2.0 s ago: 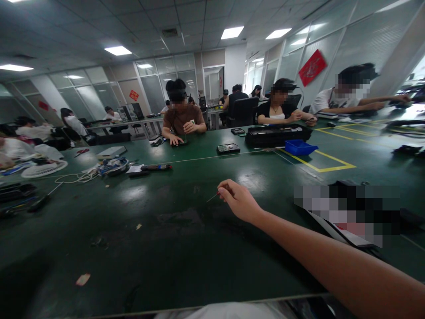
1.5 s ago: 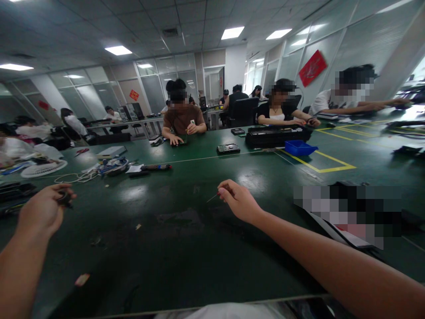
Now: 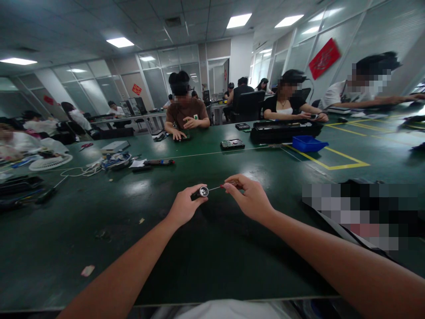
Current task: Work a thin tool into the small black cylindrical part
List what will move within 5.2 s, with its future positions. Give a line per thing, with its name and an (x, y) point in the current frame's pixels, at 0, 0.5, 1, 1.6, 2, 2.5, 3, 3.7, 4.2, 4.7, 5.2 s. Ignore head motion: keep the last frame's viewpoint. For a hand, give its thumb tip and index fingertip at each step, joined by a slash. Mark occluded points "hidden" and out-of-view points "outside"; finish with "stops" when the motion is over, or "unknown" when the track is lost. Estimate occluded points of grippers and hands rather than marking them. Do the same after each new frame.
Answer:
right hand: (226, 185)/(224, 184) (222, 186)/(236, 198) (224, 189)/(223, 186) (224, 190)/(220, 184) (224, 187)/(220, 184) (225, 189)/(220, 184) (233, 174)/(230, 181) (222, 186)/(228, 191) (225, 185)/(222, 188) (224, 186)/(220, 184) (224, 188)/(221, 182)

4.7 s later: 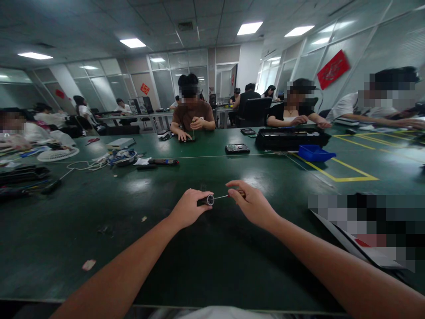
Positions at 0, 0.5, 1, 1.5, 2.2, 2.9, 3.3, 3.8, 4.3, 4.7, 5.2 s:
right hand: (230, 190)/(226, 188) (229, 192)/(226, 186) (230, 190)/(228, 184) (232, 189)/(229, 185) (233, 189)/(228, 189) (240, 178)/(237, 186) (235, 182)/(232, 187) (232, 189)/(230, 190) (234, 189)/(229, 184) stops

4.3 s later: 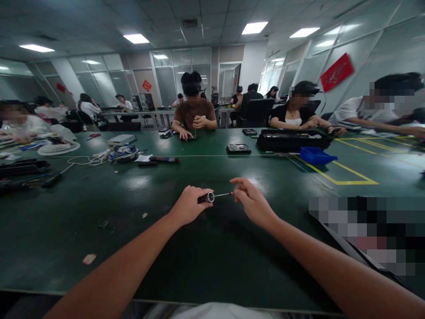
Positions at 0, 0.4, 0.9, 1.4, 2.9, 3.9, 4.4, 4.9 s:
thin screwdriver with red handle: (230, 193) (228, 192) (229, 193) (228, 190) (229, 194) (230, 193) (234, 188) (235, 186)
small black cylindrical part with silver rim: (207, 198) (206, 196) (207, 197) (207, 197) (207, 198) (207, 197) (208, 193) (200, 186)
left hand: (211, 205)/(215, 193) (211, 204)/(214, 192) (211, 204)/(215, 193) (211, 204)/(214, 193) (212, 204)/(215, 193) (211, 203)/(215, 193) (211, 199)/(214, 189) (205, 190)/(205, 182)
right hand: (236, 188)/(230, 183) (232, 190)/(230, 183) (234, 190)/(232, 186) (233, 187)/(233, 186) (233, 187)/(229, 194) (236, 187)/(231, 183) (243, 176)/(242, 182) (242, 176)/(240, 182)

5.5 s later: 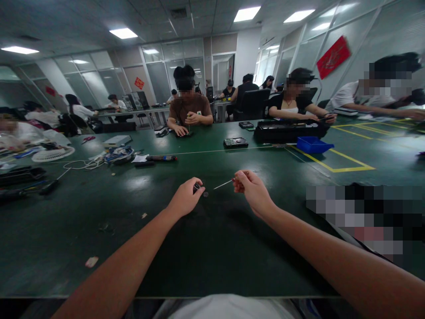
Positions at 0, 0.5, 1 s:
small black cylindrical part with silver rim: (198, 187) (201, 193) (205, 193)
left hand: (203, 187)/(203, 185) (205, 197)/(205, 191) (208, 195)/(210, 194)

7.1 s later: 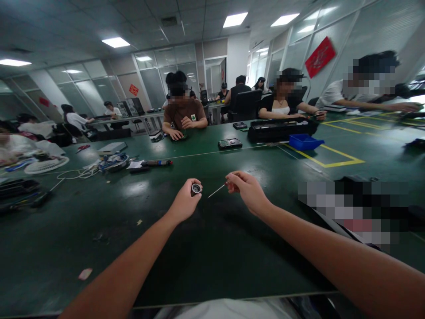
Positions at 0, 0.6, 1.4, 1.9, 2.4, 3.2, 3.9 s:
thin screwdriver with red handle: (223, 185) (219, 185) (219, 190) (218, 191) (218, 192) (222, 185) (221, 185)
right hand: (228, 174)/(226, 180) (224, 181)/(220, 181) (222, 186)/(218, 189) (220, 190)/(214, 187) (221, 192)/(213, 185) (227, 177)/(225, 181) (225, 179)/(223, 181)

